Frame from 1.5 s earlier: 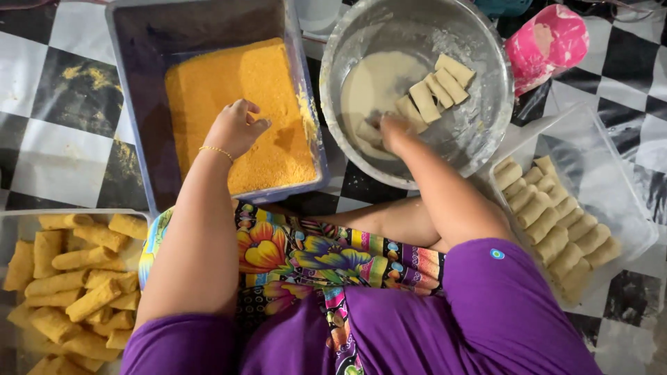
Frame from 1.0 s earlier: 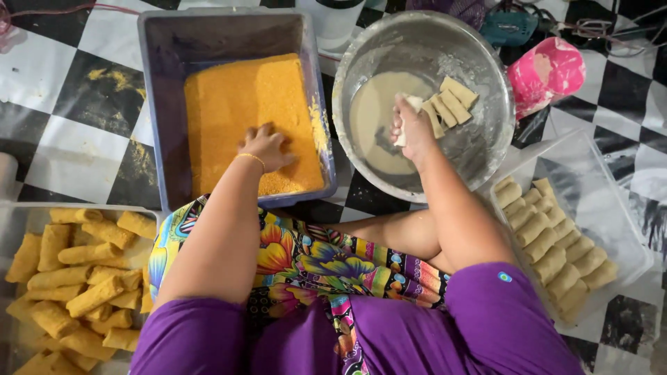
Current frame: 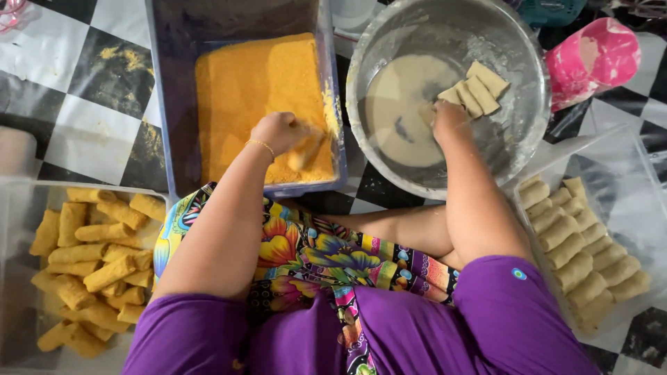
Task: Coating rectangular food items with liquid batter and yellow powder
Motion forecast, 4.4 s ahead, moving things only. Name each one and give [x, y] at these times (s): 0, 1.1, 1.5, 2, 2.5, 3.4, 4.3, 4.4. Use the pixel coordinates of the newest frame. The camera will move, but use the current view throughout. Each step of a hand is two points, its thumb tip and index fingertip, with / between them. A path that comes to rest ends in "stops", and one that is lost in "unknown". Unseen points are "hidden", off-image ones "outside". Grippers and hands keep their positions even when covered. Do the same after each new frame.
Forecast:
rectangular dough roll: [305, 149] [276, 74] stops
rectangular dough roll: [429, 115] [323, 156] [306, 125] [305, 146] [305, 146] [304, 140] [299, 147] [299, 147]
rectangular dough roll: [437, 117] [437, 117] [424, 111] [410, 111] [434, 97] stops
left hand: [306, 135]/[291, 126] [283, 130]/[281, 140] [311, 152]/[291, 128] [313, 126]/[310, 122] [291, 121]/[284, 121] [304, 141]/[298, 134] [301, 128]/[294, 124] [319, 145]/[321, 139]
right hand: [432, 120]/[436, 105] [332, 152]/[319, 138] [424, 109]/[435, 104] [411, 111]/[415, 100] [427, 78]/[424, 84] [441, 73]/[428, 79] stops

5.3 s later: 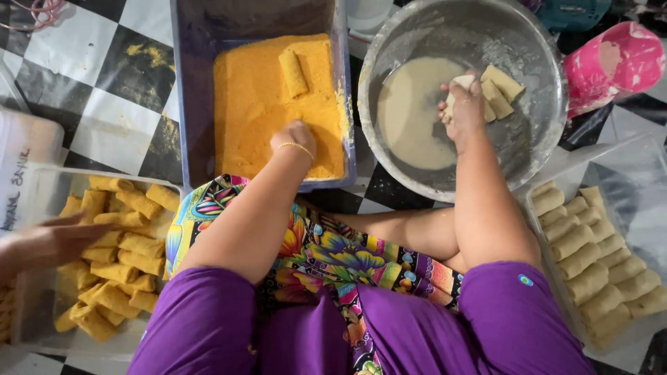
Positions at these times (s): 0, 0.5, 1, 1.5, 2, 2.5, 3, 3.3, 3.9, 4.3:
rectangular dough roll: [311, 142] [311, 142] [286, 68] stops
rectangular dough roll: [457, 95] [460, 93] [323, 151] [305, 112] [314, 132] [308, 130] [302, 61] [294, 52] stops
rectangular dough roll: [467, 106] [467, 106] [467, 106] [458, 98] [427, 123] [411, 133] [425, 101] [430, 94] [324, 149] [310, 125]
rectangular dough roll: [487, 108] [487, 108] [487, 108] [487, 108] [487, 108] [487, 108] [487, 108] [487, 108] [487, 108] [468, 87]
left hand: [308, 134]/[300, 132] [323, 158]/[309, 141] [307, 111]/[304, 135] [317, 129]/[299, 117] [302, 100]/[306, 104] [324, 137]/[317, 119] [316, 105]/[303, 88] [314, 147]/[307, 129] [285, 131]/[290, 146] [304, 137]/[295, 133]
right hand: [454, 80]/[464, 71] [458, 80]/[461, 77] [333, 144]/[326, 137] [450, 109]/[467, 94] [427, 128]/[432, 115] [415, 135]/[413, 124] [414, 93]/[406, 86] [443, 70]/[416, 75] [338, 144]/[326, 127] [453, 91]/[468, 75]

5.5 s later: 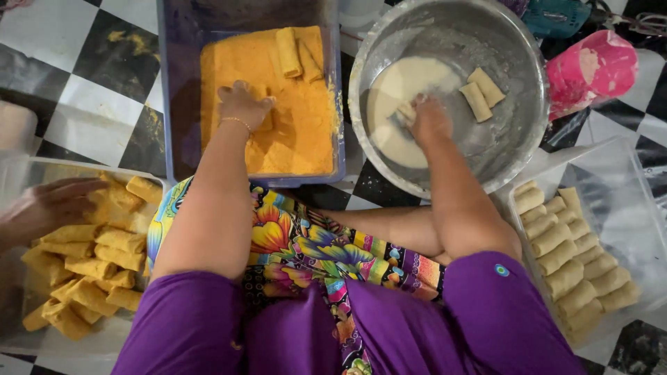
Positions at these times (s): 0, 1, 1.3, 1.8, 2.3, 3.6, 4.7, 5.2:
rectangular dough roll: [262, 115] [266, 101] stops
rectangular dough roll: [407, 115] [422, 94] [421, 99] [408, 90] [326, 131] [324, 130] [324, 64] [324, 64]
rectangular dough roll: [475, 102] [475, 102] [475, 102] [475, 102] [475, 102] [411, 122] [321, 151] [313, 138]
rectangular dough roll: [487, 87] [487, 87] [487, 87] [487, 87] [487, 87] [487, 87] [487, 87] [469, 90]
left hand: [272, 103]/[247, 92] [299, 123]/[293, 112] [318, 130]/[313, 115] [313, 156]/[291, 134] [319, 116]/[309, 126] [315, 144]/[321, 121] [302, 146]/[300, 149] [324, 131]/[306, 120]
right hand: [412, 117]/[414, 106] [434, 73]/[416, 79] [442, 71]/[410, 85] [403, 88]/[412, 67] [358, 113]/[358, 110] [414, 126]/[415, 114] [336, 142]/[327, 130] [460, 95]/[481, 85]

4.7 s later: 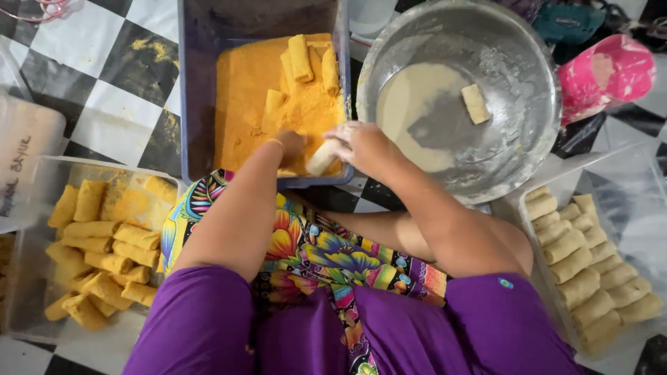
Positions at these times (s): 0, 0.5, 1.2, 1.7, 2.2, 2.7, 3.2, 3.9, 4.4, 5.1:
rectangular dough roll: [323, 156] [317, 144] [307, 161] [276, 83] stops
rectangular dough roll: [475, 103] [473, 97] [428, 131] [408, 124] [427, 99] [321, 157] [312, 137] [313, 147] [310, 140] [307, 159]
left hand: [306, 151]/[304, 154] [328, 136]/[311, 126] [321, 172]/[313, 154] [291, 98]/[269, 87] [332, 149]/[320, 126] [307, 132]/[298, 143] [307, 142]/[296, 136] [311, 156]/[310, 155] [313, 111]/[295, 124] [320, 143]/[305, 140]
right hand: [339, 147]/[330, 135] [464, 102]/[486, 91] [425, 136]/[430, 125] [410, 102]/[398, 110] [427, 79]/[421, 86] [336, 141]/[327, 136] [423, 93]/[416, 83] [459, 77]/[455, 69] [446, 108]/[444, 103] [435, 113]/[435, 109]

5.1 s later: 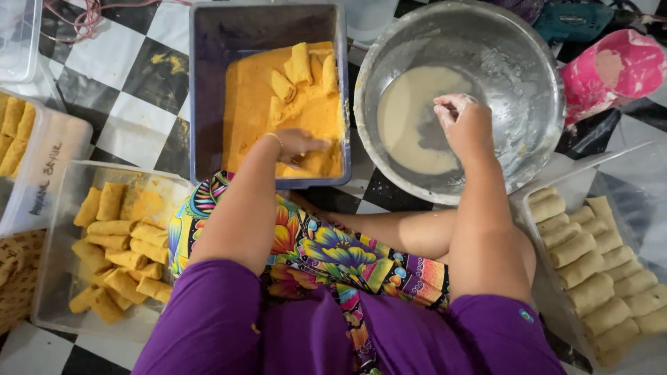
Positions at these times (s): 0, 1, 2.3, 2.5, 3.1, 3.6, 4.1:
rectangular dough roll: [291, 71] [291, 71] [298, 66] [293, 66] [137, 103] hidden hidden
rectangular dough roll: [301, 64] [301, 64] [301, 51] [300, 53] [146, 96] hidden hidden
rectangular dough roll: [282, 85] [282, 85] [283, 60] [281, 61] [113, 102] hidden hidden
left hand: [325, 143]/[311, 141] [295, 117]/[289, 126] [299, 86]/[284, 61] [298, 82]/[281, 63] [136, 96]/[128, 102] [147, 91]/[113, 80] [315, 47]/[296, 43]
right hand: [437, 111]/[436, 107] [436, 117]/[434, 111] [433, 118]/[432, 111] [435, 119]/[432, 110] [445, 112]/[444, 102] [437, 121]/[435, 111] [432, 125]/[430, 116]

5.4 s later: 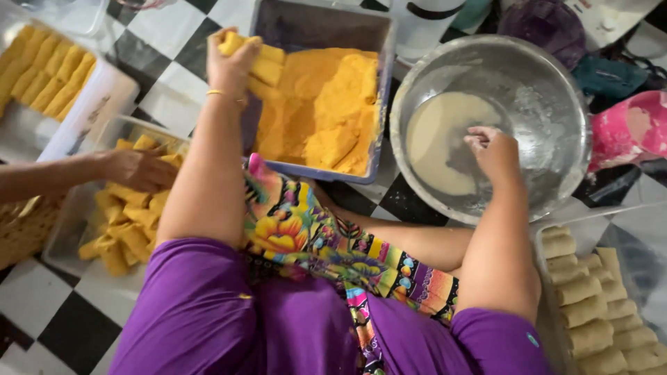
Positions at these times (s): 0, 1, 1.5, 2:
rectangular dough roll: [336, 147] [336, 147] [351, 120] [368, 73]
left hand: [254, 47]/[234, 33] [328, 141]/[326, 139] [351, 141]/[344, 121] [372, 77]/[362, 74]

